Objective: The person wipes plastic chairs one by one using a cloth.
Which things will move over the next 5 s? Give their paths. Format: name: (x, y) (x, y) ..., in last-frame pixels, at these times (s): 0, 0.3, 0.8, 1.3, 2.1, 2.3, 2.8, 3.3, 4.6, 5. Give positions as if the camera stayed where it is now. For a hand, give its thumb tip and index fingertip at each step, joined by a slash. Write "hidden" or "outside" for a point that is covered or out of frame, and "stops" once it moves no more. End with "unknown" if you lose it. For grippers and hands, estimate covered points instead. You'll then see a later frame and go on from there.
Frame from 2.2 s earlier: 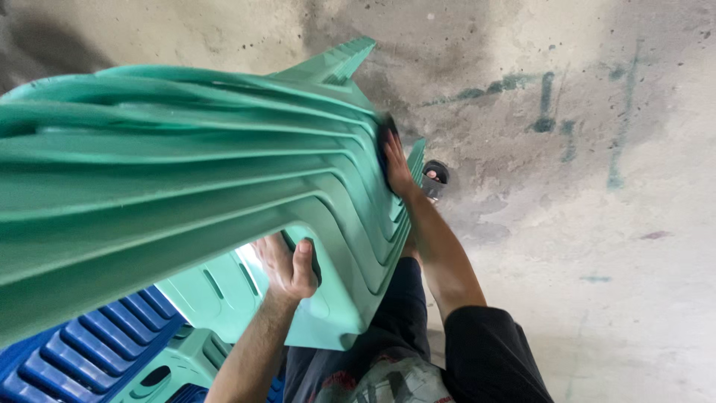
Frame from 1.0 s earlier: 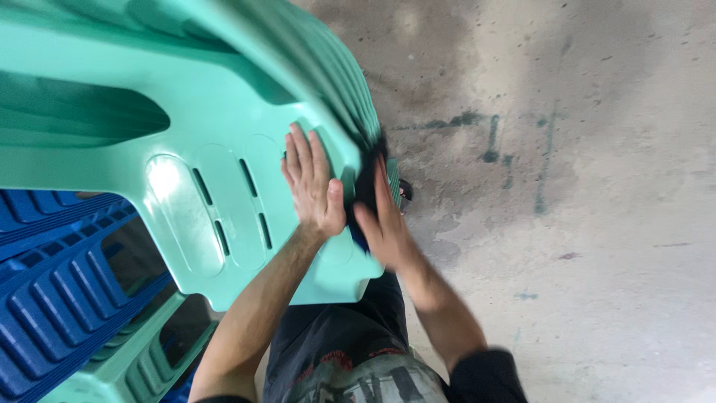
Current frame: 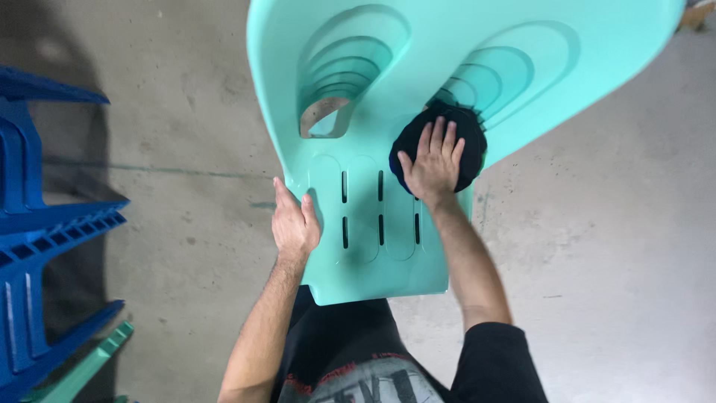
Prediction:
black and blue round cloth: (439, 149) (381, 260) (370, 237) (514, 1) (615, 38) (498, 147) (418, 241) (366, 246) (395, 222) (347, 236)
left hand: (307, 196)/(276, 182) (309, 199)/(279, 181) (311, 196)/(277, 179) (310, 196)/(275, 181) (309, 194)/(271, 179) (311, 196)/(270, 181) (311, 197)/(272, 181) (311, 198)/(278, 181) (276, 254)/(303, 237) (276, 258)/(301, 237)
right hand: (400, 160)/(427, 131) (351, 273)/(366, 238) (344, 248)/(356, 210) (428, 32)/outside (600, 41)/(660, 18) (498, 141)/(523, 139) (387, 250)/(412, 215) (342, 248)/(359, 212) (378, 243)/(372, 211) (334, 250)/(330, 215)

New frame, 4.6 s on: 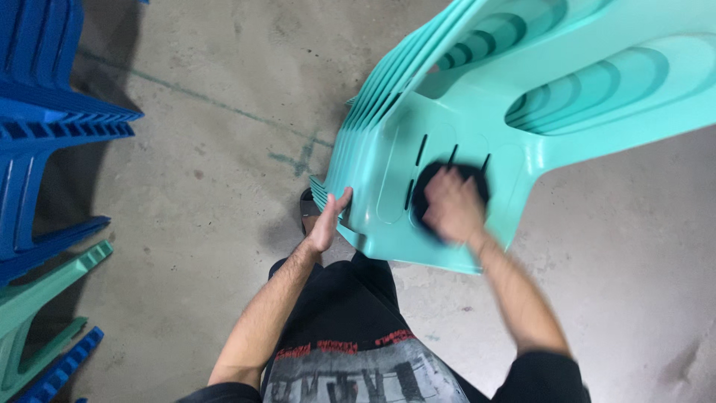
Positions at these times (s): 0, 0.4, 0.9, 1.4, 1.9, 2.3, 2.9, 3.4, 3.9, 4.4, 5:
black and blue round cloth: (450, 198) (404, 198) (388, 214) (397, 229) (419, 197) (381, 163) (356, 193) (353, 147) (345, 212) (322, 198) (346, 230)
left hand: (330, 196)/(350, 189) (328, 201)/(349, 189) (322, 201)/(344, 181) (320, 198)/(333, 175) (318, 209)/(335, 189) (355, 206)/(342, 171) (374, 190)/(352, 165) (365, 133)/(355, 128) (362, 217)/(345, 195) (330, 182)/(322, 184) (357, 231)/(353, 227)
right hand: (426, 213)/(430, 182) (386, 209)/(394, 173) (379, 238)/(371, 208) (385, 262)/(377, 234) (400, 215)/(407, 183) (365, 174)/(385, 144) (423, 143)/(438, 120) (389, 129)/(395, 111) (395, 133)/(402, 116) (371, 144)/(381, 119) (381, 144)/(370, 134)

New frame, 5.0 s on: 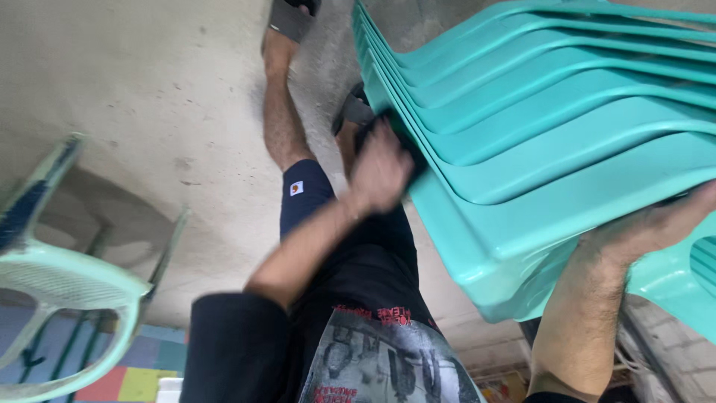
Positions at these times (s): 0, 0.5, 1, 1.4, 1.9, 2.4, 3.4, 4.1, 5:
black and blue round cloth: (389, 151) (455, 248) (565, 192) (513, 264) (541, 318) (485, 285) (405, 160) (395, 143) (416, 172)
left hand: (406, 168)/(398, 153) (488, 282)/(466, 226) (601, 218)/(590, 141) (491, 292)/(553, 263) (519, 211)/(510, 176) (598, 340)/(587, 293) (514, 308)/(552, 309) (516, 309)/(552, 308) (576, 295)/(630, 288)
right hand: outside/(684, 133) outside (632, 266)/(631, 226) (633, 387)/(662, 354) (527, 308)/(552, 299) (453, 284)/(485, 267) (422, 167)/(421, 151) (401, 155)/(400, 144) (421, 183)/(418, 160)

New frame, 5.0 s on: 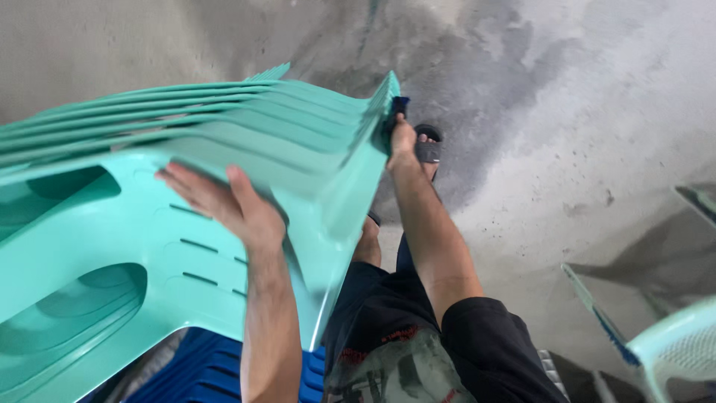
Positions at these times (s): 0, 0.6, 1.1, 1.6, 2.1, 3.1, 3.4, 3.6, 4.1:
black and blue round cloth: (396, 121) (402, 152) (344, 177) (341, 160) (315, 139) (310, 122) (322, 89) (356, 108) (346, 221)
left hand: (237, 170)/(173, 165) (230, 177)/(172, 164) (222, 181)/(168, 164) (222, 192)/(178, 165) (210, 191)/(177, 164) (210, 190)/(179, 168) (212, 190)/(181, 166) (209, 197)/(178, 169) (171, 294)/(159, 239)
right hand: (400, 112)/(389, 120) (386, 145)/(386, 129) (323, 185)/(327, 149) (306, 175)/(323, 143) (291, 167)/(286, 137) (313, 138)/(299, 119) (311, 101)/(308, 89) (354, 115)/(342, 106) (375, 280)/(334, 251)

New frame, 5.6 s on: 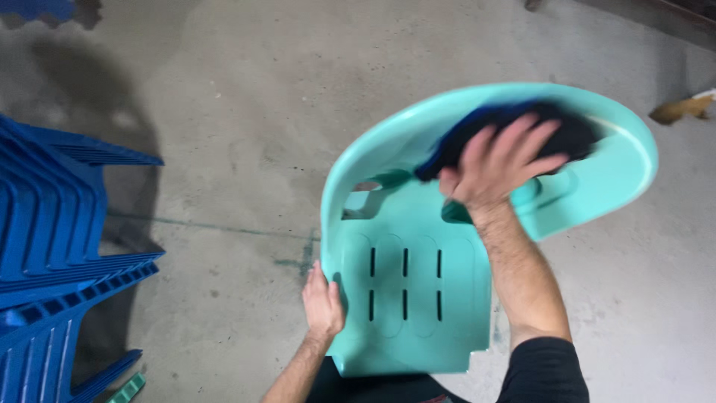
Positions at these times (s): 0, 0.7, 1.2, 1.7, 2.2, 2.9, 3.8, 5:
black and blue round cloth: (509, 137) (612, 153) (476, 298) (455, 228) (375, 224) (395, 259) (447, 332) (331, 294)
left hand: (334, 283)/(315, 264) (335, 280)/(313, 261) (336, 280)/(310, 263) (337, 280)/(313, 263) (337, 280)/(316, 260) (323, 283)/(309, 265) (311, 359)/(302, 327) (340, 286)/(318, 274)
right hand: (445, 168)/(489, 123) (612, 169)/(663, 138) (456, 291)/(487, 276) (428, 222)/(453, 202) (352, 239)/(358, 209) (376, 280)/(385, 248) (436, 367)/(423, 331) (398, 285)/(400, 258)

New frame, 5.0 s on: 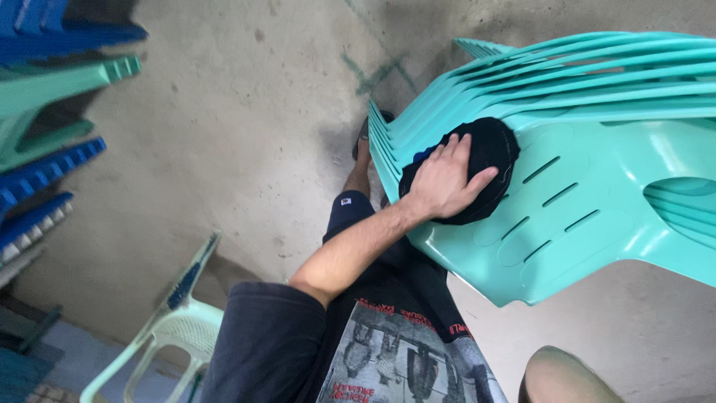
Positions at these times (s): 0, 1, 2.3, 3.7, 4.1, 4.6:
black and blue round cloth: (464, 170) (412, 175) (587, 253) outside outside outside
left hand: (492, 173)/(462, 134) (433, 179)/(427, 148) (428, 185)/(418, 165) (505, 153)/(486, 116) (510, 159)/(490, 116) (501, 149)/(481, 112)
right hand: (565, 228)/(578, 199) (492, 168)/(539, 139) (527, 257)/(545, 226) outside outside outside

